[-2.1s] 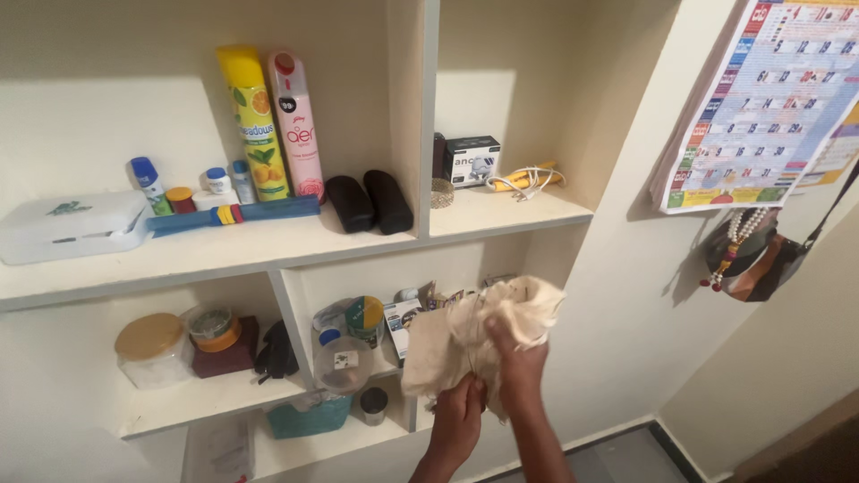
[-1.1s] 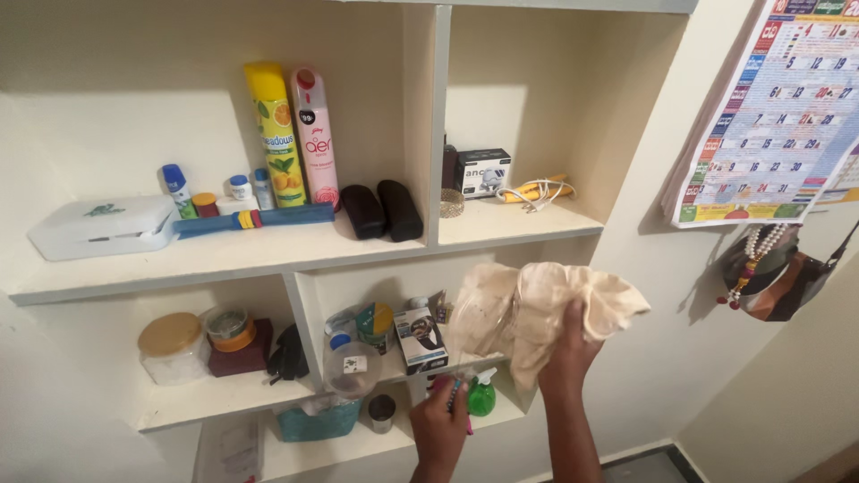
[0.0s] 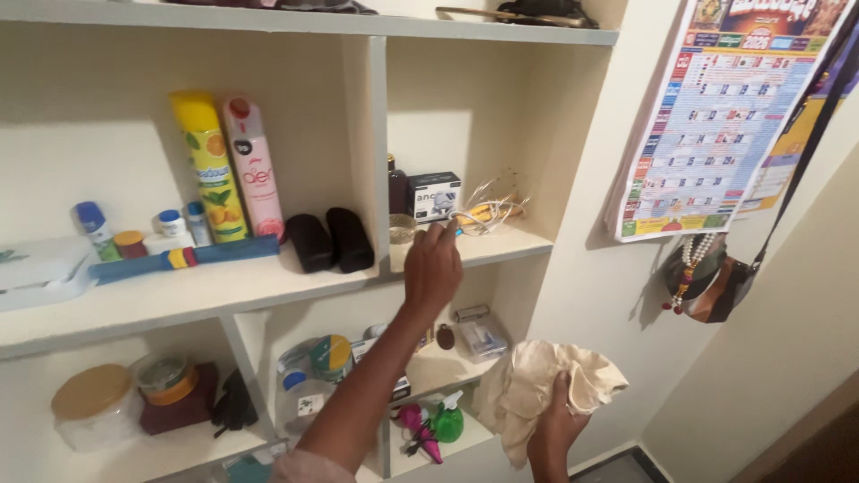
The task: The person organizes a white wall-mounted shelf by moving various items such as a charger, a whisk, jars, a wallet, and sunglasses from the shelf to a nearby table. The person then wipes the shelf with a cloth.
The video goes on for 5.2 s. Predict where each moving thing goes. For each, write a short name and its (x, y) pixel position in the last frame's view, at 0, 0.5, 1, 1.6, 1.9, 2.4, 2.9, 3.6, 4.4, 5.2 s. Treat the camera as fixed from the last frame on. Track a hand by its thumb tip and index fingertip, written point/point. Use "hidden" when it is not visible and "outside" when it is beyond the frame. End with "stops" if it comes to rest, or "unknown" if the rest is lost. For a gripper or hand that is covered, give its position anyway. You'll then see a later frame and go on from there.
cream cloth: (544, 389) (544, 385) (536, 388) (472, 401) (414, 417) (299, 452) (208, 460) (177, 464) (169, 271) (150, 294)
wire whisk with blue handle: (481, 209) (469, 222) (470, 231) stops
left hand: (451, 244)/(455, 221) (438, 245)/(431, 229) (442, 246)/(440, 216) (358, 415)/(348, 395) (301, 468)/(284, 453) outside/(191, 473) outside/(147, 463) (150, 480)/(117, 457) (119, 376)/(103, 355) (59, 460)/(36, 438)
right hand: (564, 375)/(577, 365) (560, 373)/(573, 363) (550, 376)/(559, 365) (478, 393)/(490, 374) (420, 411)/(441, 389) (316, 446)/(347, 422) (229, 454)/(255, 428) (207, 446)/(243, 408) (230, 282)/(199, 239) (160, 376)/(165, 343)

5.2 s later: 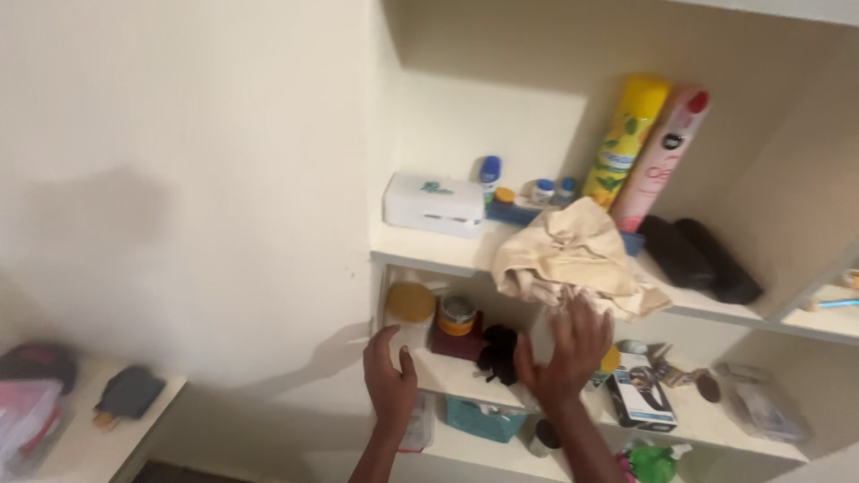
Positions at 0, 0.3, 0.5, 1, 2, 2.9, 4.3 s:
clear jar with tan lid: (408, 313) (408, 313) (408, 313) (412, 321) (409, 336) (310, 409) outside
left hand: (405, 352)/(396, 329) (394, 383)/(379, 353) (381, 392)/(367, 362) (397, 379)/(387, 344) (409, 365)/(403, 318) (331, 450)/(295, 387) outside
right hand: (523, 330)/(556, 308) (420, 346)/(421, 310) (410, 350)/(411, 304) (421, 348)/(421, 327) (418, 361)/(417, 303) (332, 442)/(313, 368) outside

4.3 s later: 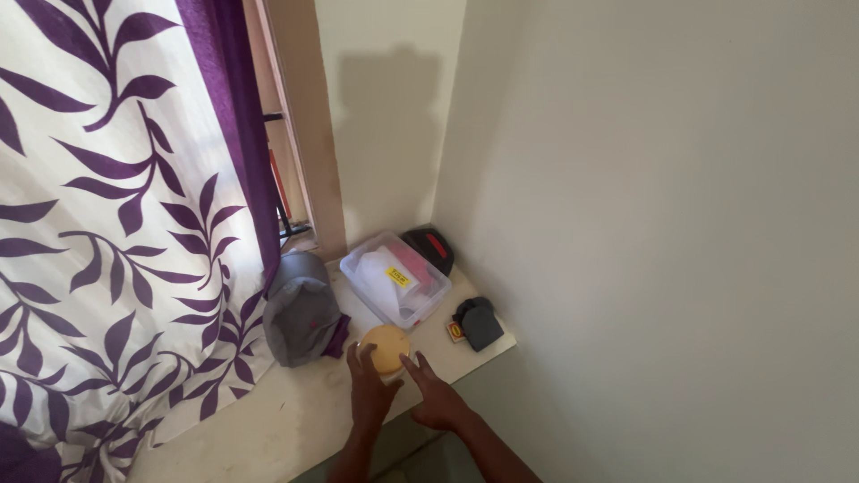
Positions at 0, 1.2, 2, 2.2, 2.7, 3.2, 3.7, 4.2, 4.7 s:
grey-green tape roll: outside outside outside outside outside (603, 472) (475, 396) (452, 358) (443, 352)
left hand: (401, 381)/(372, 345) outside outside outside outside outside/(601, 468) (464, 437)/(462, 394) (446, 419)/(442, 376) (449, 414)/(444, 371)
right hand: (419, 415)/(405, 353) outside outside outside outside outside/(633, 473) (470, 416)/(483, 387) (447, 377)/(459, 352) (444, 379)/(452, 346)

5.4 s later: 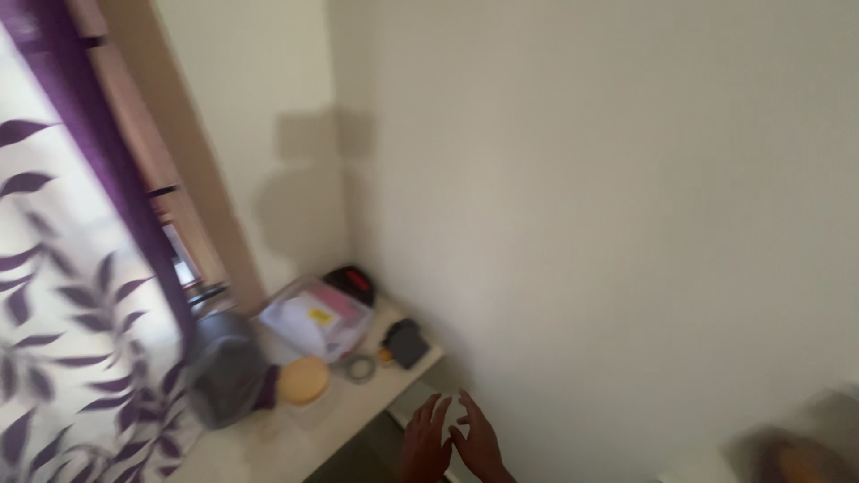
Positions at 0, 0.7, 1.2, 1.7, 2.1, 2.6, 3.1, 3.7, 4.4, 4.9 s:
round orange container: (785, 474) (785, 474) (787, 467) (790, 462) (777, 460) outside (502, 462) (368, 400) (349, 394) (342, 379)
left hand: (448, 439)/(447, 399) outside outside/(748, 444) outside/(762, 453) outside/(747, 456) outside/(709, 471) (478, 458)/(472, 449) (347, 445)/(333, 424) (344, 423)/(322, 394) (337, 418)/(311, 384)
right hand: (450, 428)/(462, 389) outside outside/(822, 458) outside/(806, 457) outside/(804, 453) outside outside/(517, 446) (363, 421)/(376, 384) (355, 415)/(354, 383) (357, 410)/(349, 379)

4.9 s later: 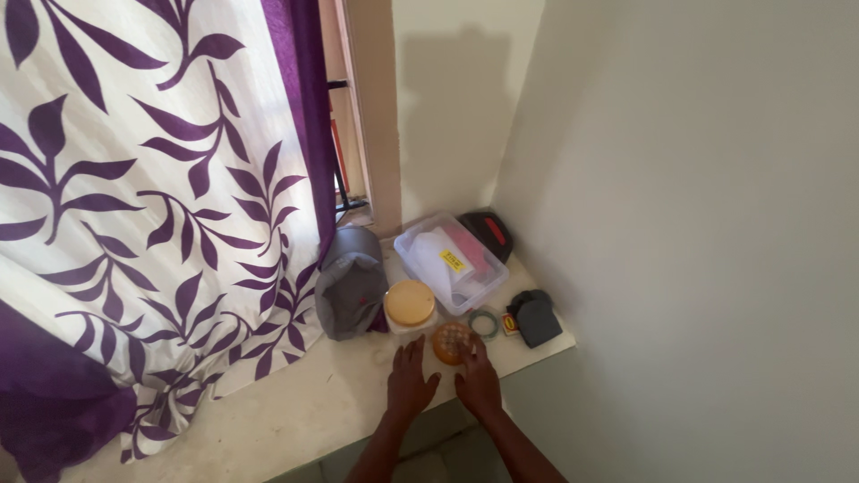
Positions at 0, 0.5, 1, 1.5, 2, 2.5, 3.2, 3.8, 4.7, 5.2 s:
maroon square box: outside outside outside outside outside outside outside (554, 459) (381, 381) (395, 376)
left hand: (439, 378)/(421, 337) (452, 380)/(440, 343) outside/(675, 482) outside outside outside outside (530, 475)/(506, 444) (373, 412)/(351, 393) (415, 410)/(381, 381)
right hand: (460, 377)/(459, 343) (475, 402)/(479, 354) outside outside outside outside outside outside/(596, 469) (396, 420)/(414, 366) (454, 438)/(486, 385)

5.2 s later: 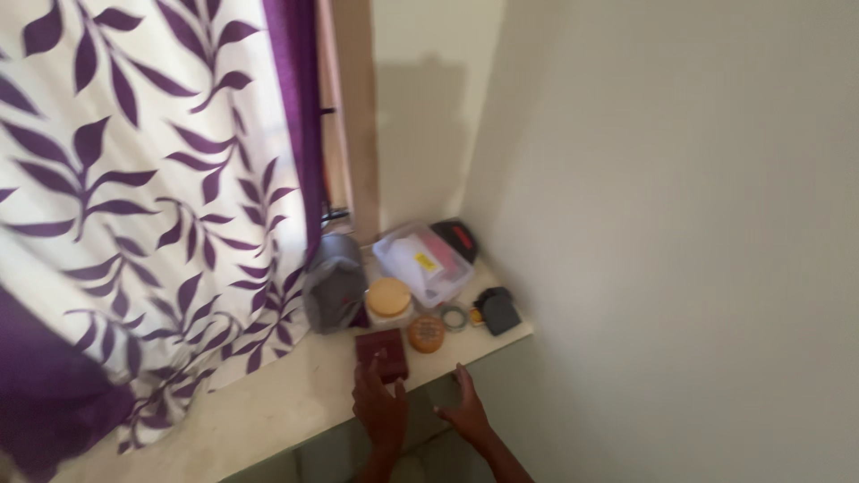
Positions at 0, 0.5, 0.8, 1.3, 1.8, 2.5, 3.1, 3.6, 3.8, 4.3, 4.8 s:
thin-framed dark sunglasses: outside outside outside outside outside outside outside outside outside (564, 467) (403, 402)
left hand: (400, 382)/(370, 359) (660, 473)/(659, 444) outside outside outside outside outside outside outside (559, 472)/(552, 460) (383, 421)/(387, 385)
right hand: (433, 406)/(459, 363) (628, 481)/(666, 446) outside outside outside outside outside outside outside (567, 482)/(563, 458) (421, 390)/(410, 381)

